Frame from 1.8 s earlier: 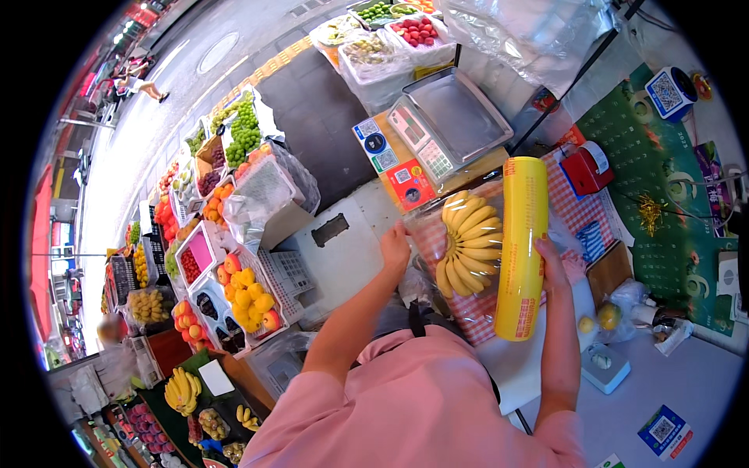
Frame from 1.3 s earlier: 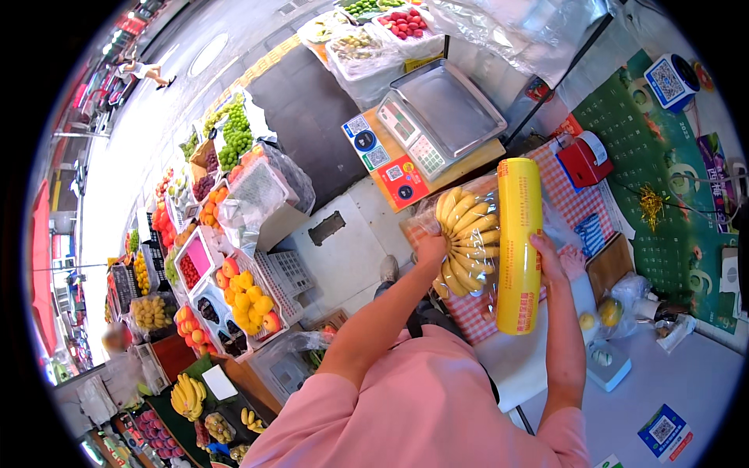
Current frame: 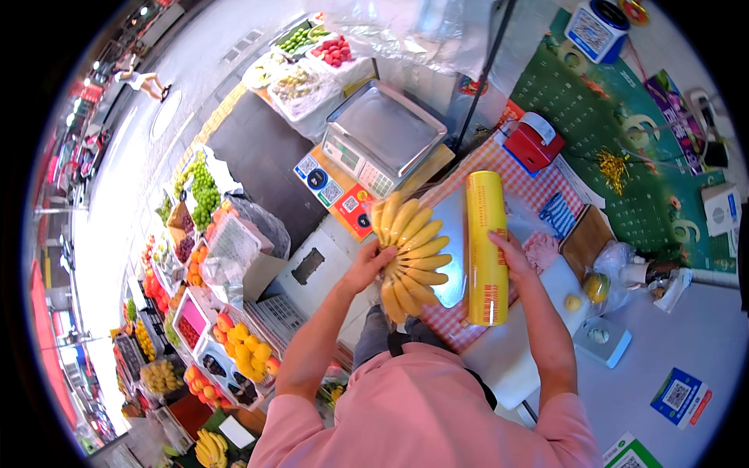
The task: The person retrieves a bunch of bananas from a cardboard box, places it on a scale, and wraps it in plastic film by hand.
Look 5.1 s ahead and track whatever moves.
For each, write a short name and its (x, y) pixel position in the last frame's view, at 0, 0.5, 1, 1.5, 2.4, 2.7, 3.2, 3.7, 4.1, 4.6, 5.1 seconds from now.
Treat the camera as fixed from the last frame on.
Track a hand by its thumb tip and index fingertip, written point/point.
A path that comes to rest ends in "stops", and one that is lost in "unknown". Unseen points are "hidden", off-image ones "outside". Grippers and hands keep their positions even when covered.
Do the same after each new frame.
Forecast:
large banana bunch: (410, 255) (474, 259) (486, 271) (488, 274) (445, 275) (448, 273) (455, 268) (446, 266) (423, 290) (370, 386) (271, 429)
yellow roll of plastic film: (487, 248) (476, 171) (447, 248) (447, 253) (457, 208) hidden hidden hidden hidden hidden (497, 279)
left hand: (392, 249)/(396, 247) (454, 241)/(465, 232) (461, 235)/(483, 244) (455, 241)/(466, 254) (446, 238)/(467, 235) (456, 232)/(469, 230) (450, 239)/(465, 237) (438, 253)/(455, 252) (413, 281)/(436, 278) (346, 369)/(376, 362) (275, 413)/(302, 409)
right hand: (491, 234)/(486, 228) (481, 249)/(474, 229) (502, 270)/(484, 253) (508, 273)/(488, 255) (454, 277)/(453, 254) unknown

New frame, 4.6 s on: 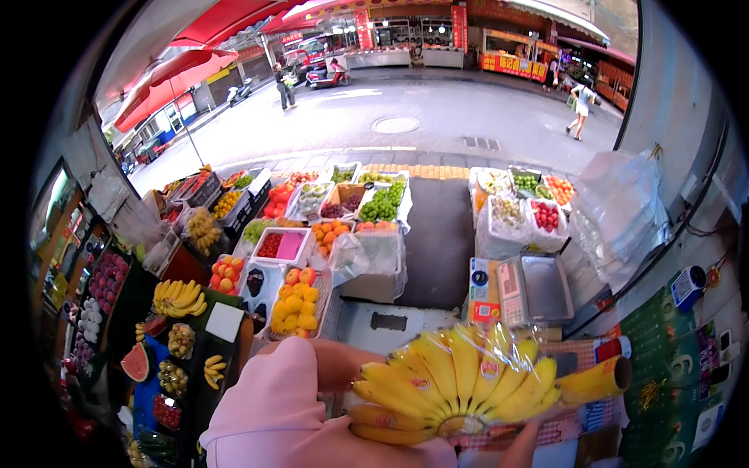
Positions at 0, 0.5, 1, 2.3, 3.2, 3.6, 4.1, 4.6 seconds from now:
large banana bunch: (456, 386) (355, 343) (379, 362) (395, 414) (409, 427) (400, 421) (388, 415) (393, 424)
left hand: (455, 363)/(468, 379) (375, 338)/(396, 356) (355, 322)/(384, 342) (369, 388)/(374, 394) (361, 413)/(354, 416) (348, 393)/(349, 404) (351, 356)/(355, 363) (391, 410)/(398, 415)

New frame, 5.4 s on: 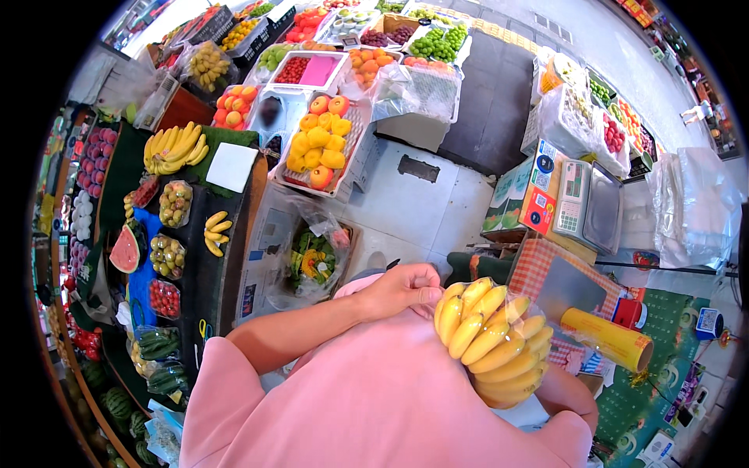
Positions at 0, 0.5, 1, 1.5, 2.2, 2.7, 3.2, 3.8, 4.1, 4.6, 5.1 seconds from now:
large banana bunch: (491, 339) (497, 331) (498, 315) (488, 328) (460, 309) (459, 270) (512, 339) (484, 335) (488, 337) (488, 332) (497, 335)
left hand: (438, 294)/(436, 292) (443, 275)/(445, 274) (444, 253)/(452, 255) (453, 254)/(465, 269) (450, 250)/(473, 266) (439, 238)/(468, 250) (479, 243)/(483, 262) (495, 221)/(494, 232) (490, 265)/(490, 263) (478, 324)/(468, 310) (494, 293)/(493, 283)
right hand: (483, 298)/(507, 302) (510, 292)/(524, 301) (522, 297)/(518, 300) (510, 305)/(498, 301) (453, 309)/(433, 307) (436, 336)/(475, 266) (565, 346)/(534, 266) (549, 307)/(503, 268) (565, 334)/(490, 269) (557, 319)/(497, 267) (561, 319)/(504, 277)

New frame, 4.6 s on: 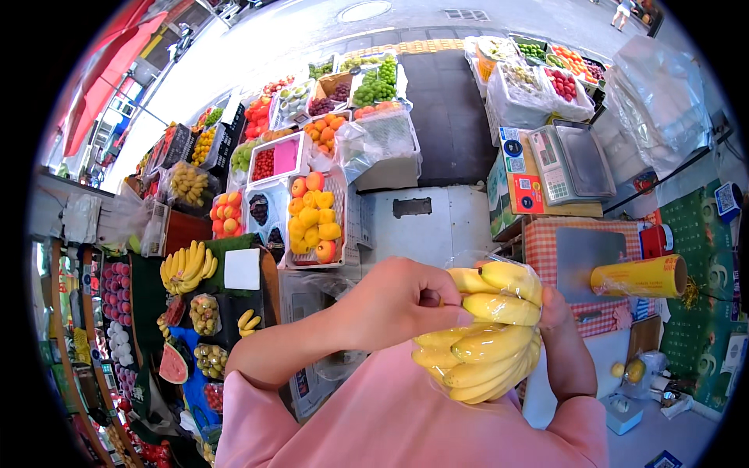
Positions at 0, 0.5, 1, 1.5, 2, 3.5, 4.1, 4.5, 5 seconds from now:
large banana bunch: (482, 331) (489, 331) (500, 330) (497, 324) (495, 326) (450, 337) (446, 344) (457, 337) (458, 324)
left hand: (458, 328)/(448, 320) (449, 297)/(447, 289) (498, 273)/(486, 269) (496, 300)/(469, 287) (480, 254)/(479, 262) (479, 255)/(498, 258) (456, 279)/(448, 262) (451, 272)/(463, 278) (432, 245)/(443, 255)
right hand: (548, 291)/(481, 269) (554, 289)/(489, 275) (560, 284)/(491, 270) (564, 278)/(501, 263) (565, 270)/(507, 259) (517, 297)/(465, 251) (488, 328)/(443, 300) (482, 304)/(452, 285) (452, 256)/(432, 274)

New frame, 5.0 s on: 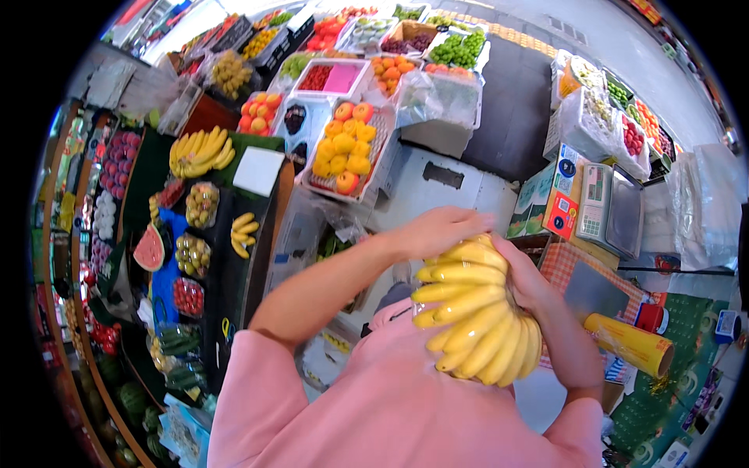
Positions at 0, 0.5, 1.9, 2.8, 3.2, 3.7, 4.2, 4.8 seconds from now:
large banana bunch: (477, 311) (443, 301) (263, 175) (252, 163) stops
small banana bunch: (243, 234) (243, 234) (243, 234) (242, 229) (250, 237) (250, 241) (221, 215) (227, 206)
left hand: (485, 223)/(484, 238) (412, 246)/(429, 260) (256, 207)/(265, 207) (237, 231)/(232, 240) (239, 237)/(248, 242) (239, 242)/(246, 238) (208, 224)/(214, 215) (211, 217)/(218, 208)
right hand: (496, 243)/(466, 251) (426, 253)/(423, 274) (240, 155)/(244, 161) (266, 142)/(267, 139) (248, 236)/(244, 221) (252, 237)/(246, 221) (220, 206)/(215, 200) (232, 197)/(224, 185)

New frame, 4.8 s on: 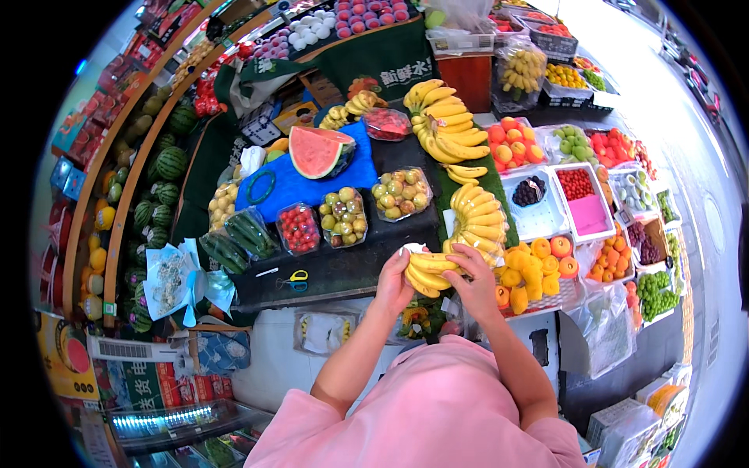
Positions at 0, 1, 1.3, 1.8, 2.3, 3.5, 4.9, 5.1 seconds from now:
small banana bunch: (429, 271) (388, 255) stops
wrapped tray of yellow-red fruit: (401, 194) (401, 194) (400, 192) (404, 167) (398, 157) (397, 150) stops
wrapped tray of green fruit: (343, 216) (343, 216) (343, 216) (343, 216) (343, 216) (374, 198) (385, 201) (385, 201)
left hand: (404, 248)/(419, 246) (360, 251)/(360, 258) (352, 266)/(351, 272) (352, 269)/(350, 274) (353, 268)/(352, 273) (355, 268)/(353, 272) (345, 252)/(342, 255) (368, 278)/(365, 276)
right hand: (444, 280)/(451, 256) (437, 192)/(434, 201) (425, 197)/(430, 192) (435, 171)/(425, 171) (426, 162)/(421, 170) (390, 175)/(387, 175) (456, 389)/(456, 389) (468, 431)/(467, 428)

